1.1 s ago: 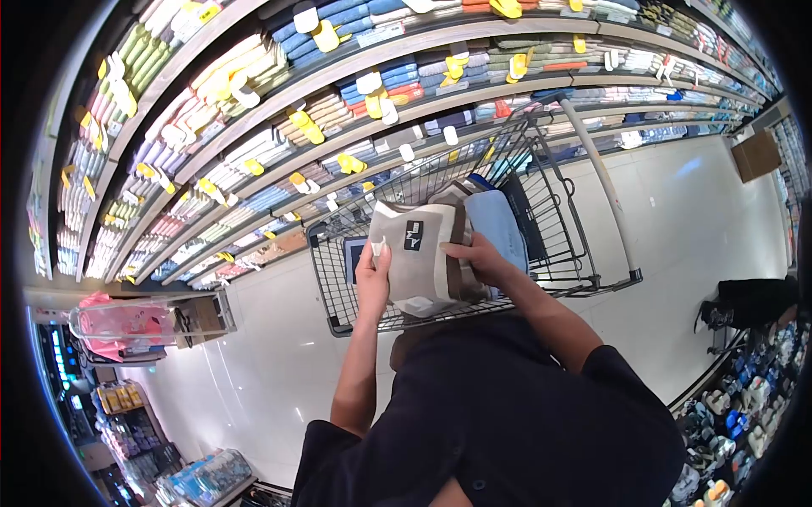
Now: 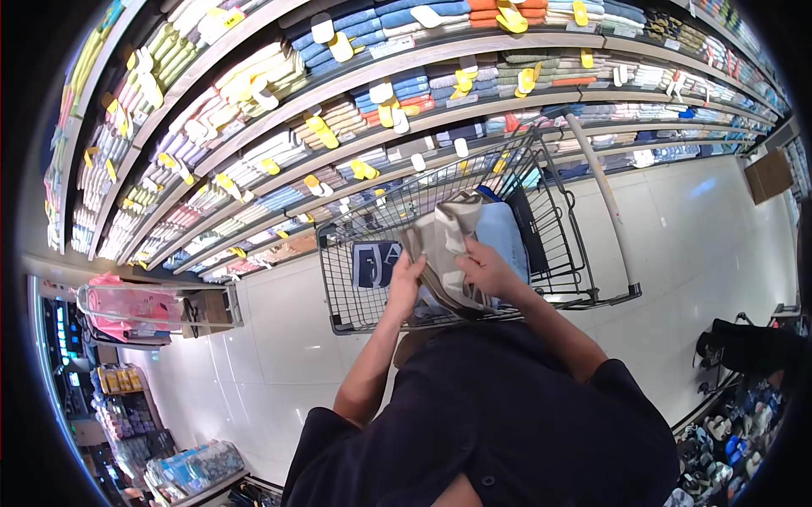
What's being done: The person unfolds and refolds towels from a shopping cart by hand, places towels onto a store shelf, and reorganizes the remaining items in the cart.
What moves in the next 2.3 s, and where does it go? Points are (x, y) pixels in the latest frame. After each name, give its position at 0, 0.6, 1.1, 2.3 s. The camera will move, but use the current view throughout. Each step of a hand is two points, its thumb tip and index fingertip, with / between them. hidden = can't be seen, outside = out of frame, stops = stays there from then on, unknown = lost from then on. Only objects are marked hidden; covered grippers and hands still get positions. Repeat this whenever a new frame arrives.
grey, white and brown striped towel: (444, 262) (427, 295) (426, 295) (425, 289)
left hand: (423, 256)/(424, 241) (455, 279)/(459, 264) (435, 277)/(444, 261) (390, 261)/(384, 243)
right hand: (459, 259)/(450, 243) (458, 280)/(447, 243) (427, 285)/(409, 257) (476, 278)/(471, 253)

